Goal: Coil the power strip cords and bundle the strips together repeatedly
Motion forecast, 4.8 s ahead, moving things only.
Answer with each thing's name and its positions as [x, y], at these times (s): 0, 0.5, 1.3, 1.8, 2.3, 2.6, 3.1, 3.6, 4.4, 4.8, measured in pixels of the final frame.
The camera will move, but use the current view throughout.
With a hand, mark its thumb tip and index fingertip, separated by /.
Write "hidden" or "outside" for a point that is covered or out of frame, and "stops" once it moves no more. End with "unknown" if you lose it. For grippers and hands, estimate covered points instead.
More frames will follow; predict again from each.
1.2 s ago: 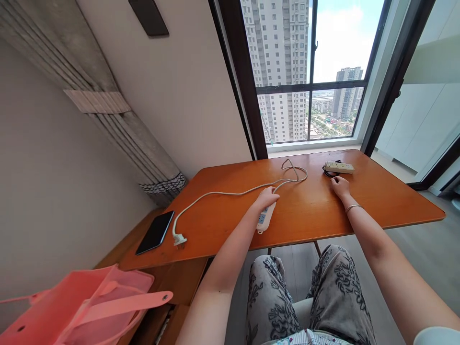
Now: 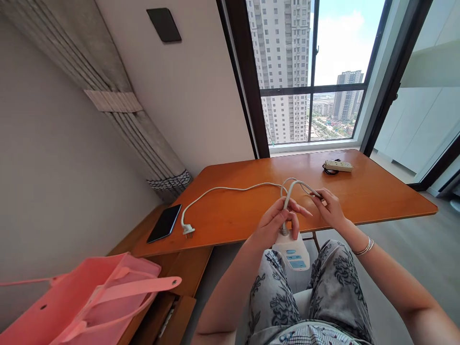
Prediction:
white power strip with blue sockets and white cord: [293, 252] [289, 231] [304, 282] outside outside [321, 335] [315, 295] [294, 280] [305, 288] outside
left hand: [287, 211]/[293, 213] [270, 189]/[274, 193] [300, 213]/[312, 213] [297, 235]/[310, 233] [296, 236]/[301, 243] [291, 218]/[291, 226] [266, 199]/[275, 219] [265, 212]/[269, 214] [297, 216]/[294, 208] [303, 226]/[312, 216]
right hand: [313, 196]/[310, 197] [327, 194]/[322, 183] [302, 230]/[299, 225] [321, 217]/[305, 196] [319, 204]/[310, 210] [310, 215]/[304, 207] [307, 220]/[302, 215] [322, 221]/[312, 211] [313, 255]/[297, 243] [305, 243]/[288, 225]

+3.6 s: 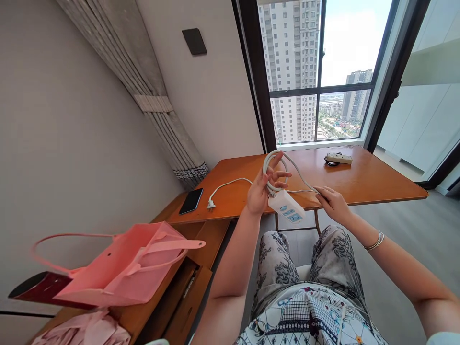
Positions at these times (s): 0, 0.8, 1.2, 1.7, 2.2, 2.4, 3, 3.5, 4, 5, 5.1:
white power strip with blue sockets and white cord: [287, 206] [290, 207] [297, 230] [292, 240] [284, 245] [284, 246] [286, 232] [278, 226] [281, 214] [287, 218] [287, 221]
left hand: [270, 170]/[273, 177] [293, 181]/[292, 178] [298, 188]/[307, 186] [294, 192]/[308, 198] [286, 191]/[291, 200] [284, 191]/[287, 200] [274, 181]/[277, 191] [270, 182]/[270, 189] [270, 179]/[269, 179] [296, 195]/[295, 173] [297, 195]/[297, 172]
right hand: [316, 194]/[309, 188] [305, 212]/[294, 205] [297, 195]/[286, 185] [296, 185]/[288, 180] [306, 181]/[303, 185] [309, 177]/[306, 184] [306, 199]/[302, 197] [319, 189]/[311, 185] [312, 206]/[304, 195] [300, 222]/[304, 222] [298, 220]/[301, 219]

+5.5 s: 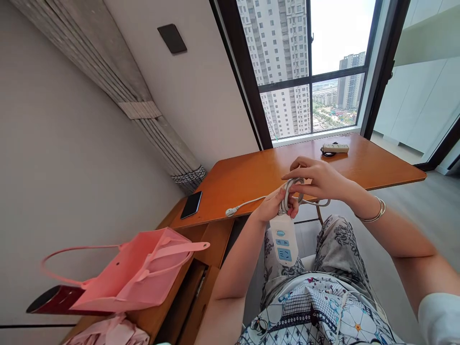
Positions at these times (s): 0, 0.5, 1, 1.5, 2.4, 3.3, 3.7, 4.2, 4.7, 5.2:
white power strip with blue sockets and white cord: [284, 239] [284, 240] [291, 225] [295, 229] [300, 216] [287, 201] [272, 191] [280, 201] stops
left hand: [284, 188]/[295, 198] [286, 192]/[287, 197] [290, 193]/[294, 194] [291, 176]/[294, 191] [262, 165]/[272, 179] [221, 160]/[239, 171] [203, 162]/[228, 171] [222, 164]/[239, 173] [227, 166]/[241, 173] [244, 160]/[262, 174]
right hand: [291, 188]/[283, 181] [297, 172]/[286, 176] [298, 172]/[288, 177] [296, 177]/[287, 181] [308, 178]/[299, 181] [306, 192]/[296, 181] [314, 192]/[307, 187] [322, 180]/[317, 178] [312, 208]/[305, 206] [309, 215]/[306, 216]

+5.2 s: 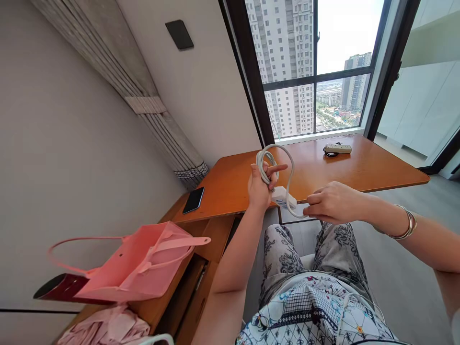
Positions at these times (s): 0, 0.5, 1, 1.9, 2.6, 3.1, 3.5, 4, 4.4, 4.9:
white power strip with blue sockets and white cord: [284, 198] [300, 223] [303, 229] [302, 217] [287, 201] [293, 213] [299, 226] [300, 223] [300, 219] [305, 219]
left hand: [248, 157]/[265, 172] [282, 167]/[292, 186] [279, 170]/[287, 187] [253, 164]/[265, 180] [296, 168]/[292, 178] [293, 173]/[305, 191] [293, 175]/[299, 191] [287, 167]/[297, 186] [290, 170]/[300, 182] [278, 165]/[286, 177]
right hand: [310, 214]/[307, 214] [299, 172]/[290, 172] [303, 168]/[297, 170] [303, 192]/[302, 174] [308, 206]/[303, 208] [301, 194]/[302, 199] [299, 177]/[295, 156] [303, 173]/[303, 178] [302, 174]/[304, 179] [309, 202]/[306, 194]

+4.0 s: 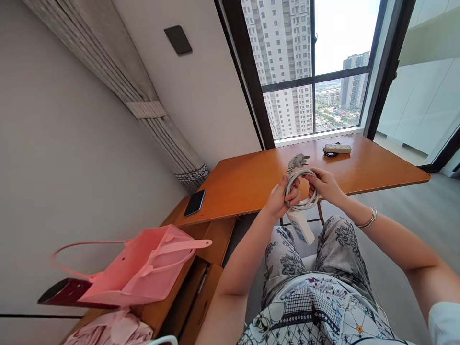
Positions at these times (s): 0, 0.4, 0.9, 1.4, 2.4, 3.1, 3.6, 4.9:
white power strip with blue sockets and white cord: [300, 224] [300, 220] [305, 219] [306, 217] [312, 180] [310, 187] [314, 188] [314, 195]
left hand: [287, 168]/[297, 186] [290, 171]/[300, 183] [278, 166]/[285, 178] [288, 171]/[294, 185] [297, 179]/[301, 182] [302, 192]/[304, 187] [304, 187]/[302, 184] [303, 188]/[305, 184]
right hand: [302, 174]/[303, 178] [301, 175]/[304, 179] [310, 202]/[306, 195] [300, 216]/[294, 206] [312, 180]/[309, 179] [310, 179]/[310, 178] [313, 184]/[316, 182] [314, 191]/[316, 186]

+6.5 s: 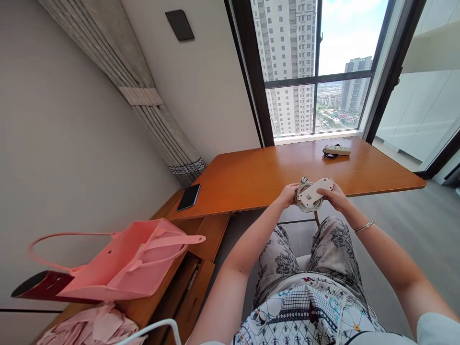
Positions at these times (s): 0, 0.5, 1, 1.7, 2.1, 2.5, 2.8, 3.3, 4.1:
white power strip with blue sockets and white cord: [316, 193] [313, 194] [314, 196] [312, 194] [312, 197] [319, 188] [343, 169] [345, 168] [347, 166]
left hand: [303, 186]/[305, 185] [305, 183]/[308, 193] [303, 181]/[309, 190] [302, 184]/[306, 193] [308, 188]/[313, 191] unknown
right hand: [315, 190]/[319, 185] [314, 191]/[318, 185] [314, 193]/[316, 188] [314, 192]/[314, 185] [314, 194]/[315, 188] [321, 185]/[324, 182] [343, 168]/[350, 166] unknown

